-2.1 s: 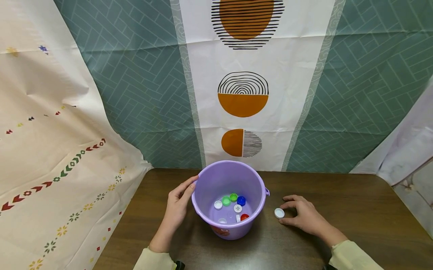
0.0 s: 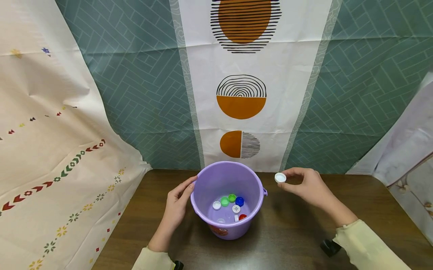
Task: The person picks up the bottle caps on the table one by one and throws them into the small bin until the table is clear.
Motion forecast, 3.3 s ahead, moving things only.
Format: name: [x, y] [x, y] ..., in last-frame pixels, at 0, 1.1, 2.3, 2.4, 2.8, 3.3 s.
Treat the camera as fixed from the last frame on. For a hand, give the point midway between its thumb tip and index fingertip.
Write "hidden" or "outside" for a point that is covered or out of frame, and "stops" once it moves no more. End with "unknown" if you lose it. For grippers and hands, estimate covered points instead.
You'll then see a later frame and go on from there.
white bottle cap: [280, 178] [252, 168] [230, 176] [229, 176] [228, 176] [238, 205]
right hand: [279, 180] [250, 172] [227, 180] stops

